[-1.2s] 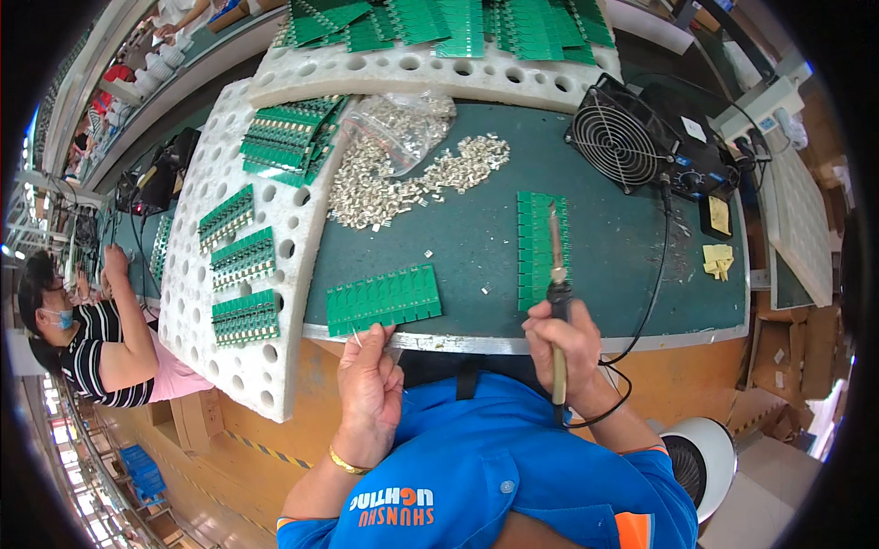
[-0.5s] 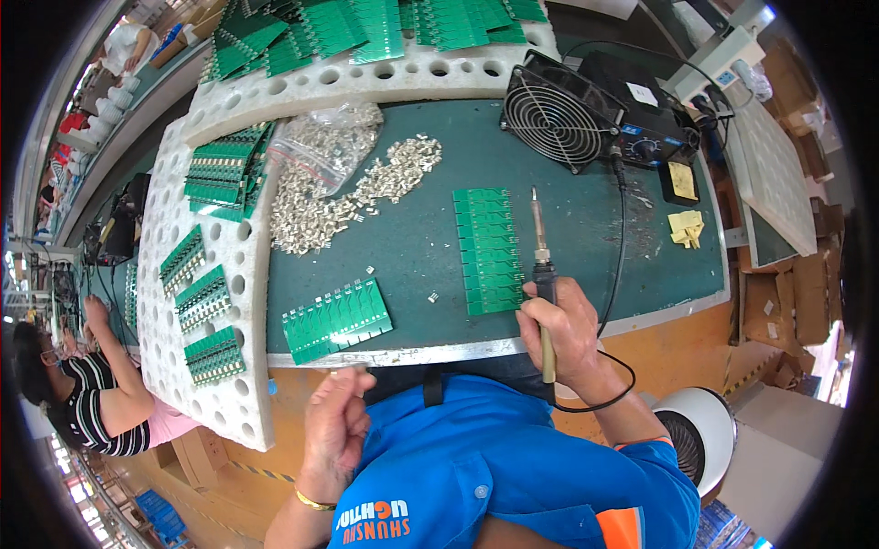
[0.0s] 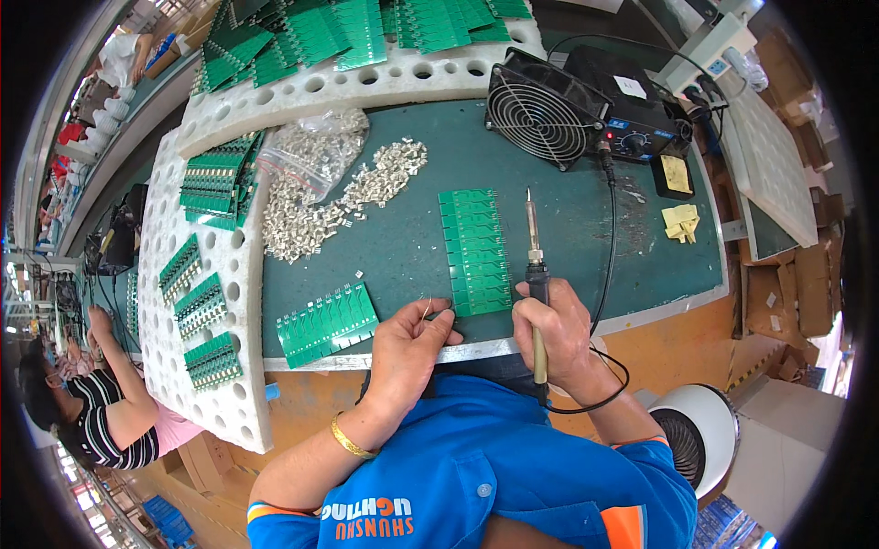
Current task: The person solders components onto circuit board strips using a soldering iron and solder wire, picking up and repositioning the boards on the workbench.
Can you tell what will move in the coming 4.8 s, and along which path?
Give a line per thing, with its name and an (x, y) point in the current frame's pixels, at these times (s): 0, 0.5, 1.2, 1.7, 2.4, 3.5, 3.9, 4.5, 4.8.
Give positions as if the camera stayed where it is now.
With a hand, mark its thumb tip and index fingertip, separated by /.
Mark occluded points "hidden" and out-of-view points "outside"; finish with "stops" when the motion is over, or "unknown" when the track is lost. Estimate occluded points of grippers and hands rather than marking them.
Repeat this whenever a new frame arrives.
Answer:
soldering iron: (537, 281) (542, 285) (454, 222) (503, 242) (554, 288) (530, 300) (529, 300) (540, 299) (540, 283)
green circuit board strip: (474, 251) (474, 251) (472, 317) (483, 323) (484, 289) (473, 279) (472, 276) stops
thin solder wire: (426, 310) (432, 306) (409, 310) (416, 275) (378, 267) (390, 265) (391, 268) (364, 268) (455, 315)
left hand: (449, 313)/(450, 304) (459, 303)/(460, 311) (426, 318)/(427, 330) (426, 285)/(415, 298) (488, 223)/(472, 225) (494, 220)/(473, 213) (498, 217)/(480, 210) (428, 165)/(424, 179) (443, 316)/(442, 324)
right hand: (518, 310)/(522, 301) (520, 319)/(526, 303) (480, 272)/(461, 258) (506, 293)/(509, 279) (526, 323)/(536, 310) (486, 341)/(508, 312) (478, 346)/(508, 317) (486, 340)/(516, 314) (480, 341)/(516, 314)

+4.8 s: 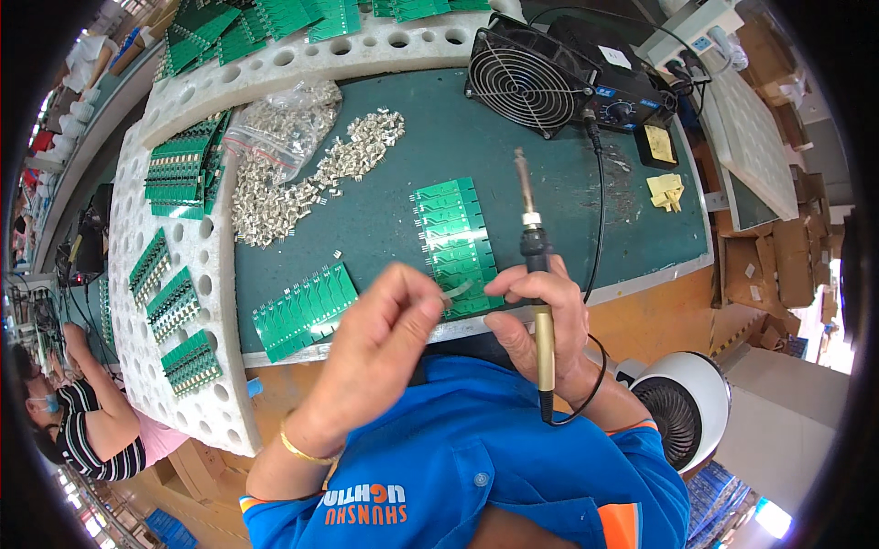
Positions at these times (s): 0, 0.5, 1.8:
soldering iron: (536, 255) (495, 260) (484, 233)
thin solder wire: (448, 294) (444, 332) (375, 253)
left hand: (436, 295)/(434, 305) (437, 341)/(431, 345) (365, 271)/(359, 270)
right hand: (475, 320)/(513, 289) (469, 317)/(494, 295) (480, 246)/(486, 229)

